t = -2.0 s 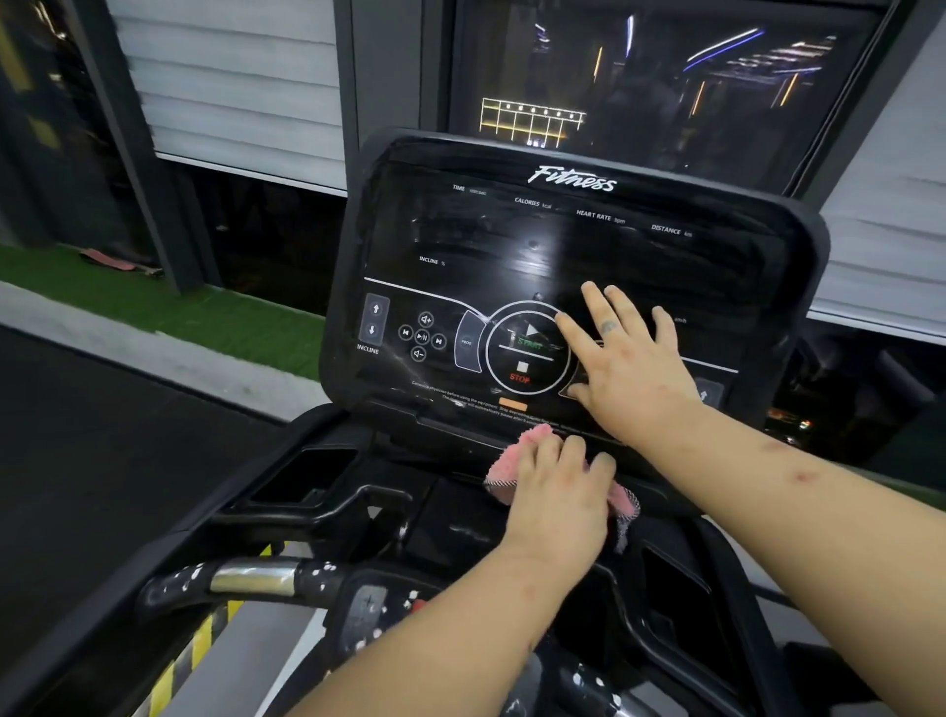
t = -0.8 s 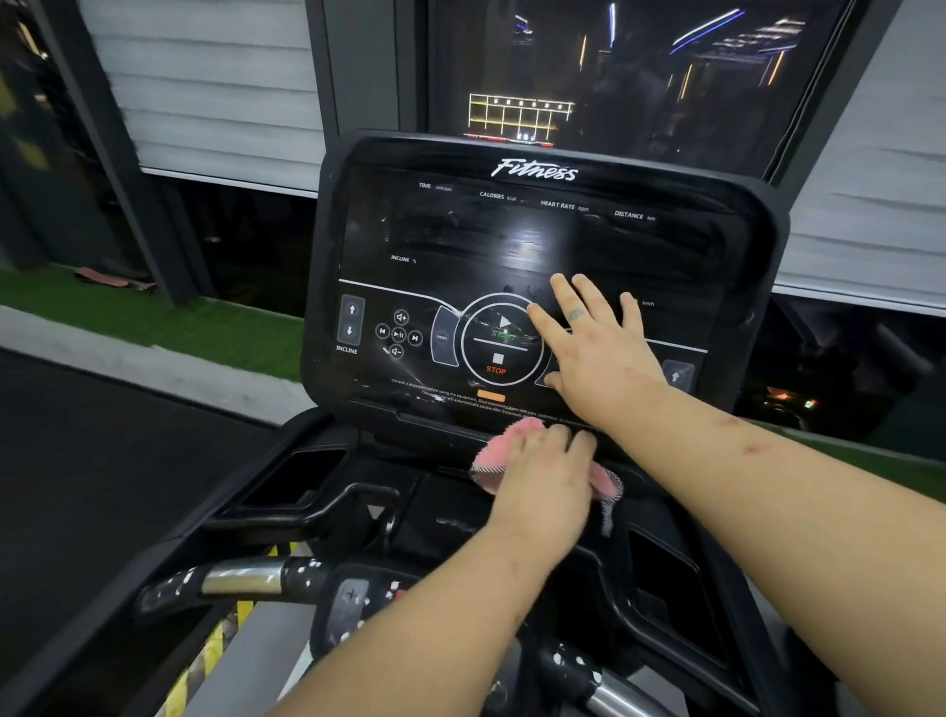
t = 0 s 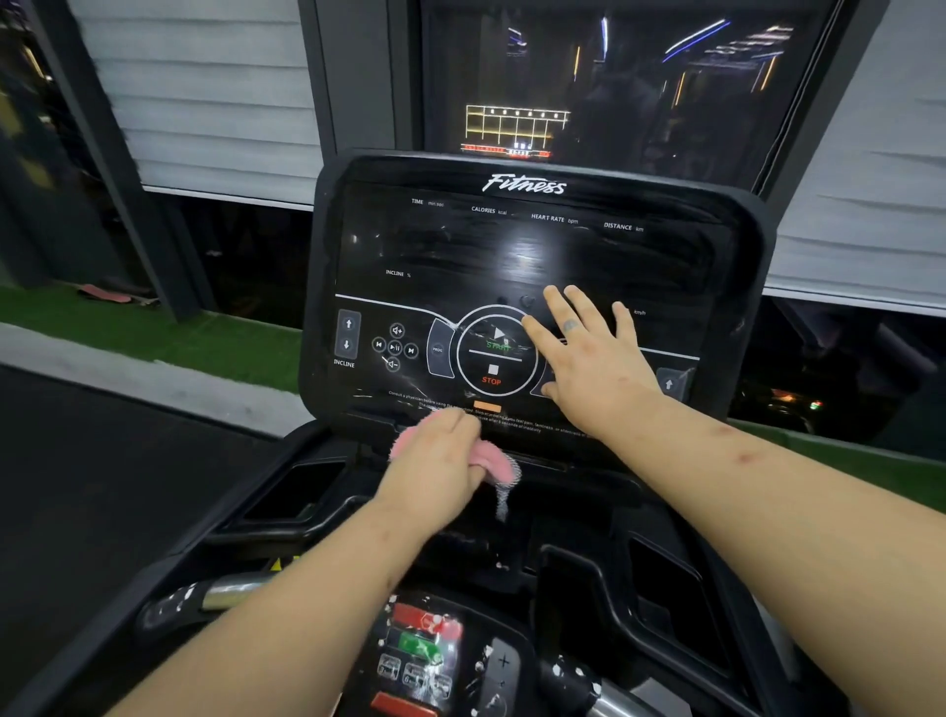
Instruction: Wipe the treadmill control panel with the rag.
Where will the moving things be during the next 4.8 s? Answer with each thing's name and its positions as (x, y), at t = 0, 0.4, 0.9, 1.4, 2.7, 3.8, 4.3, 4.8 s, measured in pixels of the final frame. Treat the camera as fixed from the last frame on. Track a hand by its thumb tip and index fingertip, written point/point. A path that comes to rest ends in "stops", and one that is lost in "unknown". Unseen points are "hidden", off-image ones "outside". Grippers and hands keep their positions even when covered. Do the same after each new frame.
pink rag with checkered trim: (458, 448) (465, 452) (462, 450) (408, 433) (395, 362) (421, 313) (482, 369) (368, 380)
left hand: (478, 458)/(472, 443) (497, 470)/(497, 460) (479, 472)/(482, 462) (397, 435)/(402, 421) (417, 415)/(399, 356) (470, 347)/(450, 298) (503, 428)/(495, 380) (403, 409)/(375, 364)

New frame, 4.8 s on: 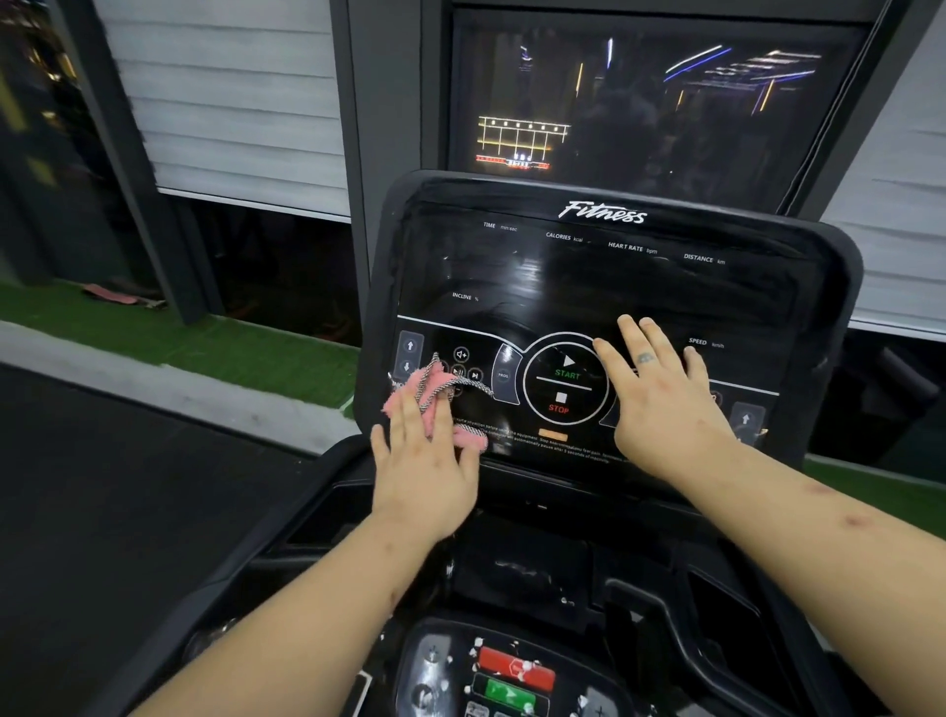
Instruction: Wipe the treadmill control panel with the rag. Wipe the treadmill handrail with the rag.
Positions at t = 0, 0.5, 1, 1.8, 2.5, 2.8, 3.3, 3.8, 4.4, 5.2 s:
pink rag with checkered trim: (433, 405) (528, 434) (643, 464) (704, 486) (713, 470) (660, 502) (610, 621) (645, 704) outside (796, 677)
left hand: (471, 437)/(438, 388) (575, 494)/(550, 439) (694, 536)/(673, 476) (665, 505)/(708, 490) (701, 459)/(726, 451) (645, 443)/(680, 425) (615, 496)/(671, 478) (647, 562)/(731, 544) (785, 607)/(858, 549) (828, 659)/(743, 584)
right hand: (632, 408)/(606, 328) (635, 406)/(604, 330) (723, 472)/(689, 399) (819, 548)/(791, 473) (687, 520)/(716, 418) (679, 516)/(678, 443) (661, 621)/(619, 529) (709, 704)/(690, 585) outside/(771, 590) outside/(932, 486)

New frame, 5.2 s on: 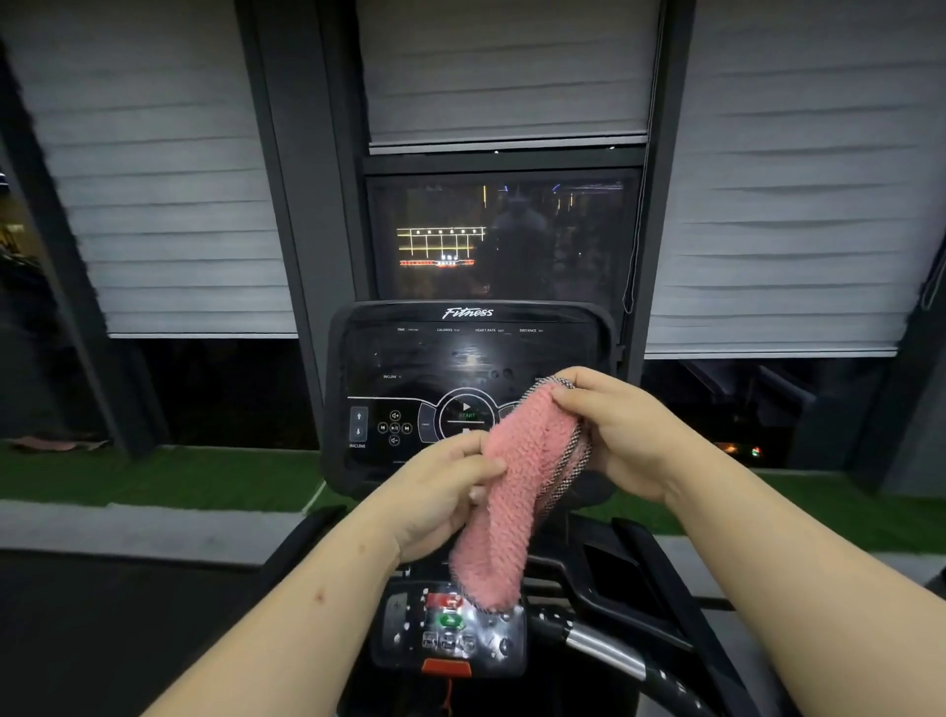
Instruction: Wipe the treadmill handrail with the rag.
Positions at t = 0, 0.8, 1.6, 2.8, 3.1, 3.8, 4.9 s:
pink rag with checkered trim: (517, 485) (507, 471) (528, 496) (536, 557) (550, 580) (483, 604) (495, 612)
left hand: (512, 465)/(512, 467) (485, 386)/(500, 397) (420, 492)/(464, 495) (468, 550)/(462, 491) (410, 624)/(394, 548) (375, 650)/(359, 579) (378, 649)/(362, 579)
right hand: (552, 394)/(538, 401) (556, 443)/(514, 447) (616, 494)/(570, 507) (558, 539)/(535, 533) (555, 568)/(543, 558) (462, 637)/(473, 579) (484, 672)/(483, 604)

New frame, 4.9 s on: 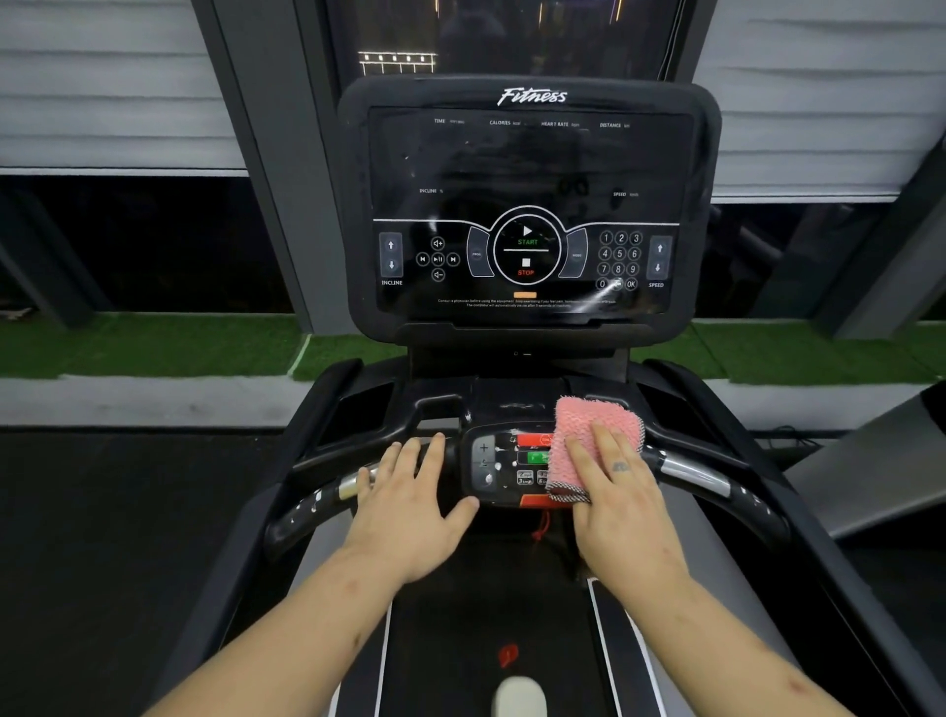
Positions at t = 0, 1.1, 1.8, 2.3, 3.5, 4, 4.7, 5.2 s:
pink rag with checkered trim: (593, 446) (580, 458) (536, 459) (598, 461) (548, 473) (499, 451) (597, 470) (514, 460)
right hand: (584, 501)/(578, 440) (579, 525)/(560, 459) (486, 523)/(502, 458) (563, 515)/(580, 453) (507, 539)/(521, 475) (468, 506)/(472, 443) (566, 531)/(578, 471) (484, 517)/(488, 465)

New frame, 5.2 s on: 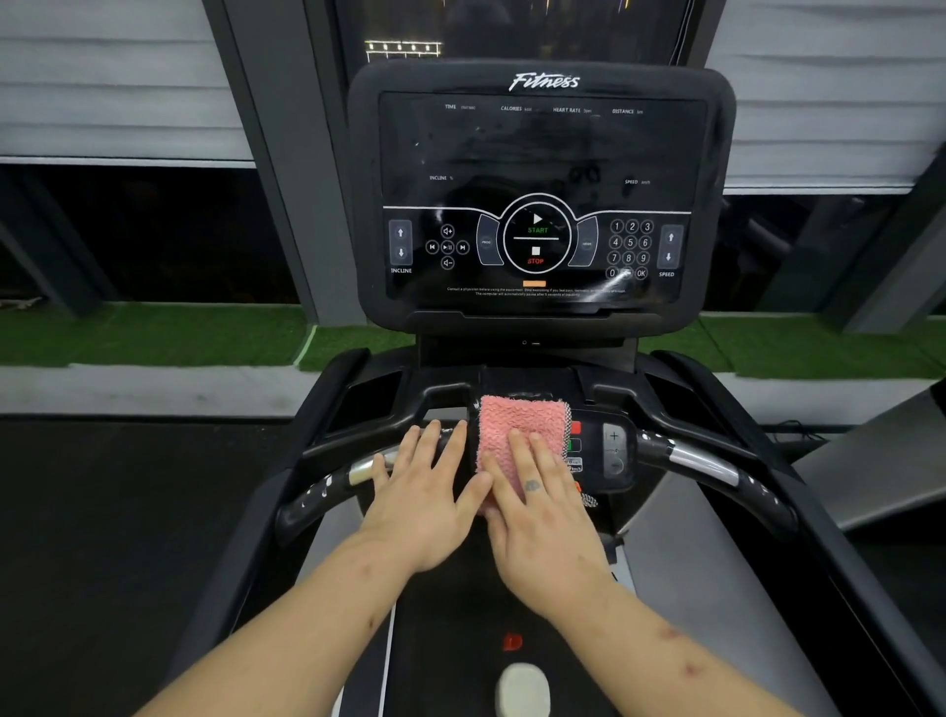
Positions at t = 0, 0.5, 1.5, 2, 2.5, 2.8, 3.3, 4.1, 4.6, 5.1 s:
pink rag with checkered trim: (523, 446) (597, 437) (553, 429) (526, 428) (531, 439) (542, 446) (499, 438) (527, 463) (556, 469) (590, 467)
left hand: (484, 470)/(459, 419) (482, 471)/(457, 418) (450, 480)/(431, 425) (449, 478)/(432, 426) (449, 479)/(431, 426) (451, 479)/(431, 426) (452, 478)/(433, 427) (452, 479)/(432, 425) (452, 479)/(432, 423) (459, 484)/(433, 422)
right hand: (493, 503)/(497, 452) (575, 488)/(582, 434) (530, 467)/(535, 409) (503, 473)/(501, 420) (517, 498)/(512, 444) (518, 507)/(519, 454) (475, 491)/(476, 436) (501, 535)/(503, 470) (539, 534)/(537, 474) (555, 536)/(565, 471)

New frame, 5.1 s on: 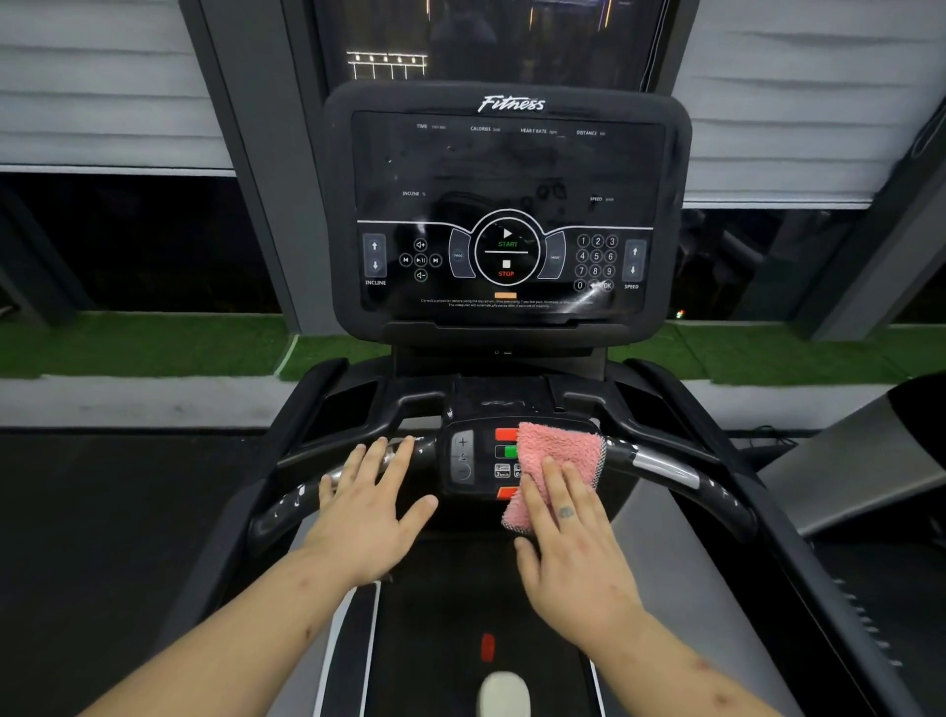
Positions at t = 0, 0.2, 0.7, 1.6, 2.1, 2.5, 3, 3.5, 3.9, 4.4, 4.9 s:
pink rag with checkered trim: (556, 473) (533, 470) (560, 466) (549, 451) (544, 448) (496, 448) (560, 443) (492, 442) (499, 441) (571, 446) (508, 455)
right hand: (523, 540)/(533, 476) (504, 538)/(512, 474) (540, 526)/(542, 465) (525, 513)/(530, 451) (503, 511)/(516, 450) (458, 516)/(468, 452) (527, 502)/(537, 441) (448, 504)/(462, 433) (469, 503)/(478, 428) (528, 508)/(552, 435) (461, 538)/(477, 458)

